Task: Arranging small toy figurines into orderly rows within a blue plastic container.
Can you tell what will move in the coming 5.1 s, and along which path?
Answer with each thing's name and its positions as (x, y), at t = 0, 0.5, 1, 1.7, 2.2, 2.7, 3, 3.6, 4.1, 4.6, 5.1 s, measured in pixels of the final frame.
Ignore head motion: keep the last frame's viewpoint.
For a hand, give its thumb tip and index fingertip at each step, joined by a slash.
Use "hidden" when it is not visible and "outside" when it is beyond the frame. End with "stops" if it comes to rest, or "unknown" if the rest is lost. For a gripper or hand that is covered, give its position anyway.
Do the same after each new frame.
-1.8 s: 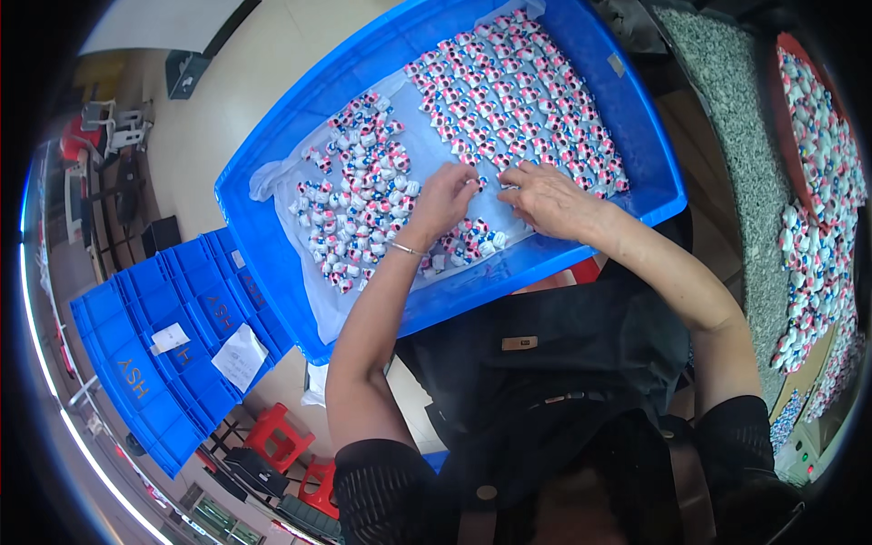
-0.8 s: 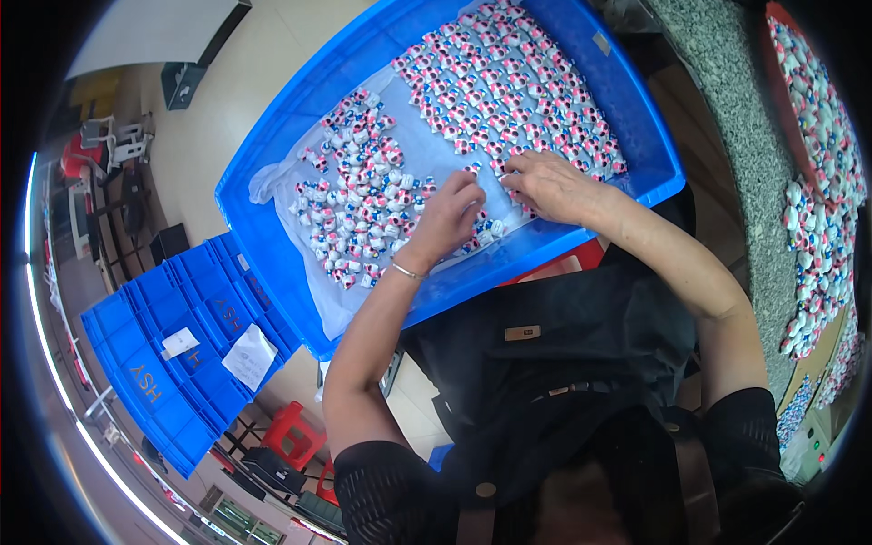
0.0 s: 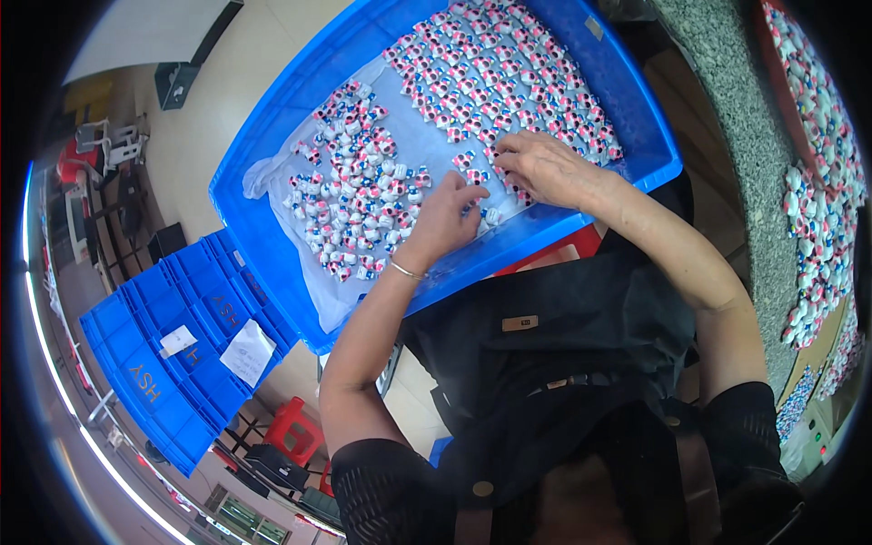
white, pink and blue toy figurine: (489, 215) (487, 200) (487, 188) (487, 188) (487, 188) (487, 188) (487, 188) (487, 188) (487, 188) (487, 188) hidden
white, pink and blue toy figurine: hidden hidden hidden hidden hidden hidden (452, 192) (451, 140) (460, 148) (485, 145) hidden
left hand: (475, 210)/(479, 192) (490, 207)/(492, 189) (481, 219)/(498, 210) (470, 228)/(484, 220) (478, 221)/(497, 214) (459, 238)/(478, 230) (456, 203)/(465, 183) (447, 153)/(448, 131) (458, 150)/(447, 136) (462, 154)/(451, 149) (433, 128)/(429, 116)
right hand: (514, 179)/(503, 167) (524, 179)/(516, 167) (523, 175)/(512, 162) (523, 177)/(513, 166) (524, 179)/(518, 169) (492, 176)/(482, 171) (478, 171)/(472, 167) (503, 175)/(481, 161) (457, 167)/(460, 155) (482, 160)/(478, 145) (493, 161)/(467, 136)

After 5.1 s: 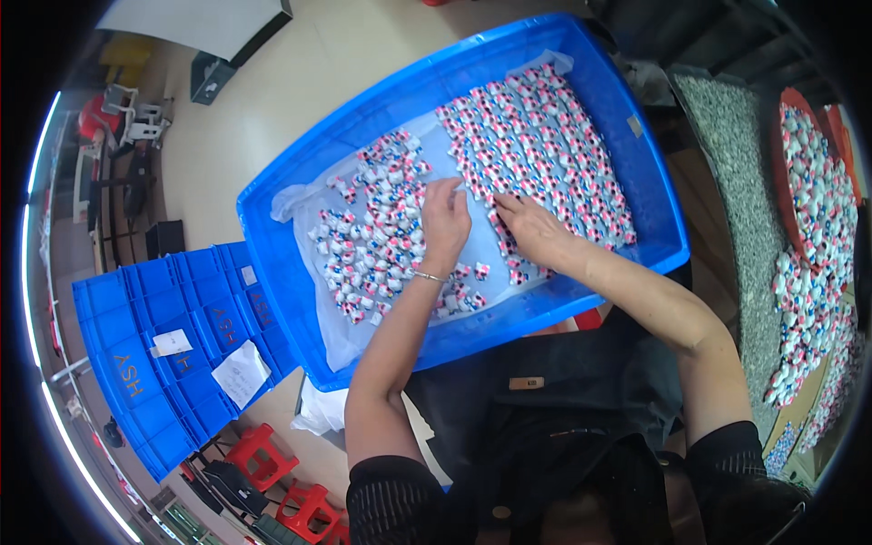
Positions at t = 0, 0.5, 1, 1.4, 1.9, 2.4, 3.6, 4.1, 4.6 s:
white, pink and blue toy figurine: hidden hidden hidden (412, 147) (421, 129) (423, 128) (425, 120) stops
white, pink and blue toy figurine: hidden hidden hidden hidden hidden hidden (419, 135) (433, 148) (430, 130)
left hand: (468, 192)/(466, 180) (489, 161)/(455, 142) (471, 244)/(474, 232) (476, 267)/(485, 260) (428, 137)/(419, 126) (427, 135)/(421, 130) (429, 147)/(425, 137) (438, 161)/(434, 147) (405, 141)/(396, 133)
right hand: (518, 232)/(498, 205) (529, 237)/(501, 201) (514, 254)/(496, 244) (523, 274)/(514, 270) (491, 220)/(469, 201) (447, 146)/(433, 125) (477, 165)/(462, 144) (468, 165)/(451, 145) (462, 159)/(445, 138)

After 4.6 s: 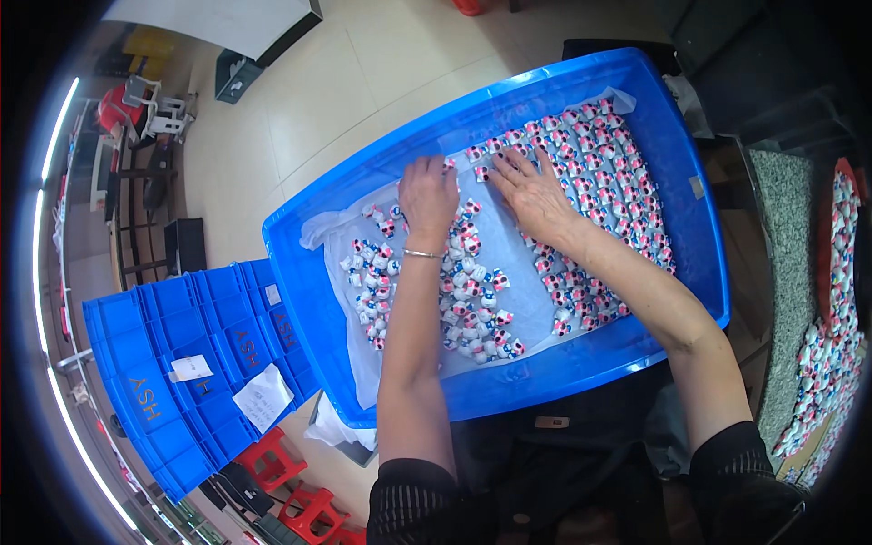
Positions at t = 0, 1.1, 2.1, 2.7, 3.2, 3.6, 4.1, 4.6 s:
white, pink and blue toy figurine: hidden hidden hidden (453, 187) (488, 212) (490, 211) (493, 213) hidden
left hand: (451, 172)/(442, 163) (490, 188)/(481, 179) (491, 207)/(478, 197) (447, 192)/(446, 179) (500, 215)/(487, 206) (473, 204)/(469, 203) (476, 228)/(466, 217) (490, 233)/(496, 219)
right hand: (510, 197)/(494, 172) (525, 205)/(511, 187) (524, 212)/(508, 197) (503, 196)/(493, 191) (504, 200)/(495, 191) (508, 222)/(500, 211) (541, 223)/(527, 202) (552, 246)/(537, 224)

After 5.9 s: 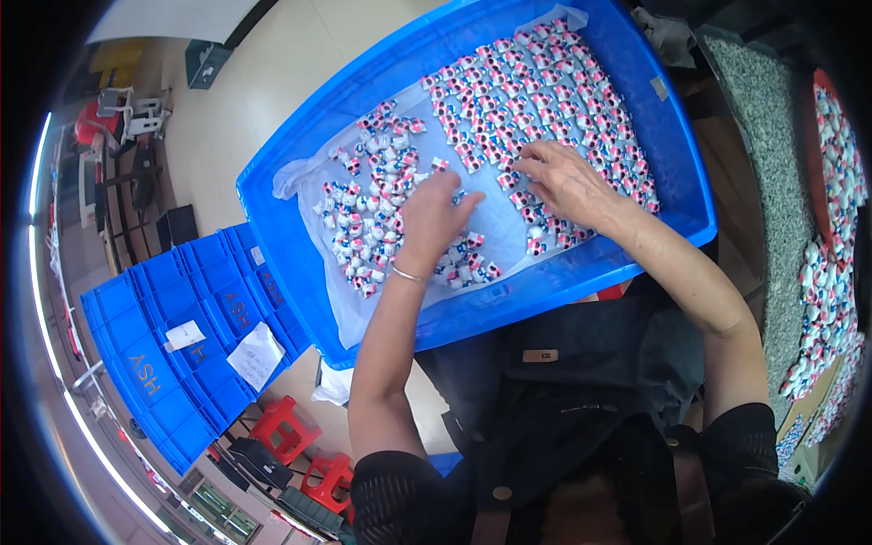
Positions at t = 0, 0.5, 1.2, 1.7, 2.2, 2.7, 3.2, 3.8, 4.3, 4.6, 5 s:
white, pink and blue toy figurine: (439, 165) (439, 165) (439, 165) (449, 172) (488, 192) (485, 193) hidden hidden hidden hidden hidden
left hand: (479, 195)/(455, 183) (473, 196)/(485, 186) (428, 186)/(431, 176) (446, 185)/(450, 167) (489, 203)/(485, 187) (445, 202)/(450, 190) (491, 225)/(504, 208) (454, 230)/(455, 219) (452, 229)/(461, 218) stops
right hand: (535, 188)/(518, 170) (532, 197)/(513, 180) (538, 190)/(520, 171) (539, 191)/(522, 171) (531, 202)/(516, 191) (531, 207)/(513, 195) (535, 212)/(519, 201) (542, 234)/(539, 231) (531, 227)/(531, 225) (525, 223)/(524, 221) (534, 250)/(531, 249)

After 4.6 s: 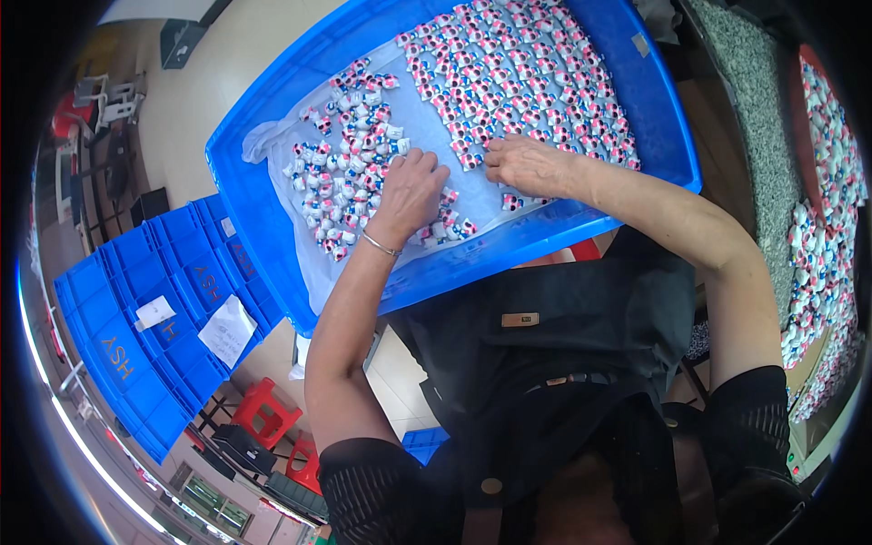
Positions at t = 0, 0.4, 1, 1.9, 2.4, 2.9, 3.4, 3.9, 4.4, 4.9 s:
white, pink and blue toy figurine: (433, 177) (432, 175) (474, 186) (475, 174) (475, 174) (475, 174) (475, 174) (475, 174) hidden hidden
white, pink and blue toy figurine: hidden hidden hidden (450, 193) (487, 196) (485, 187) (485, 187) hidden hidden hidden
white, pink and blue toy figurine: hidden (468, 229) (468, 229) (468, 229) (468, 229) (463, 231) (459, 233) (496, 209) hidden hidden
left hand: (429, 188)/(441, 176) (432, 183)/(439, 168) (479, 195)/(474, 180) (450, 200)/(454, 186) (482, 207)/(491, 190) (452, 234)/(472, 233) (448, 229)/(465, 222) (494, 221)/(493, 206) (425, 176)/(423, 172) (382, 118)/(378, 114)
right hand: (503, 179)/(502, 178) (512, 207)/(509, 206) (529, 191)/(512, 188) (527, 181)/(517, 178) (527, 184)/(519, 181) (528, 184)/(511, 170) (534, 183)/(520, 175) (531, 190)/(520, 180) (494, 223)/(462, 206) (475, 197)/(450, 159)

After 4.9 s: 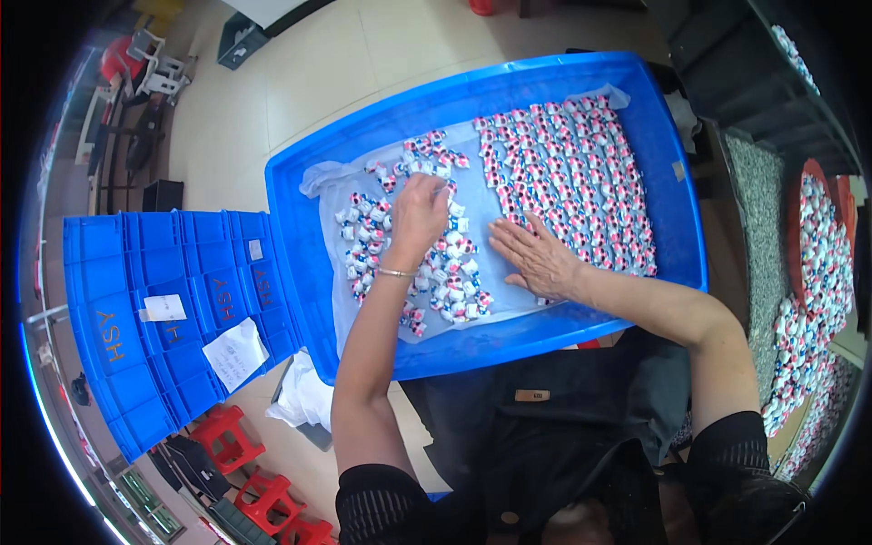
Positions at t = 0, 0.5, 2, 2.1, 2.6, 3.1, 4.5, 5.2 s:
white, pink and blue toy figurine: (461, 161) (461, 150) (462, 133) (462, 133) hidden hidden hidden hidden
white, pink and blue toy figurine: hidden hidden (439, 141) (439, 140) (464, 147) (464, 146) hidden hidden
left hand: (444, 192)/(441, 187) (464, 169)/(462, 156) (441, 146)/(431, 137) (442, 146)/(431, 137) (466, 155)/(459, 141) (463, 156)/(455, 143) (461, 151)/(453, 129) (432, 157)/(436, 147)
right hand: (510, 282)/(494, 243) (482, 213)/(479, 173) (480, 193)/(483, 154) (478, 191)/(480, 154) (479, 194)/(477, 157) (477, 187)/(475, 151) (491, 195)/(486, 161) (503, 214)/(499, 181)

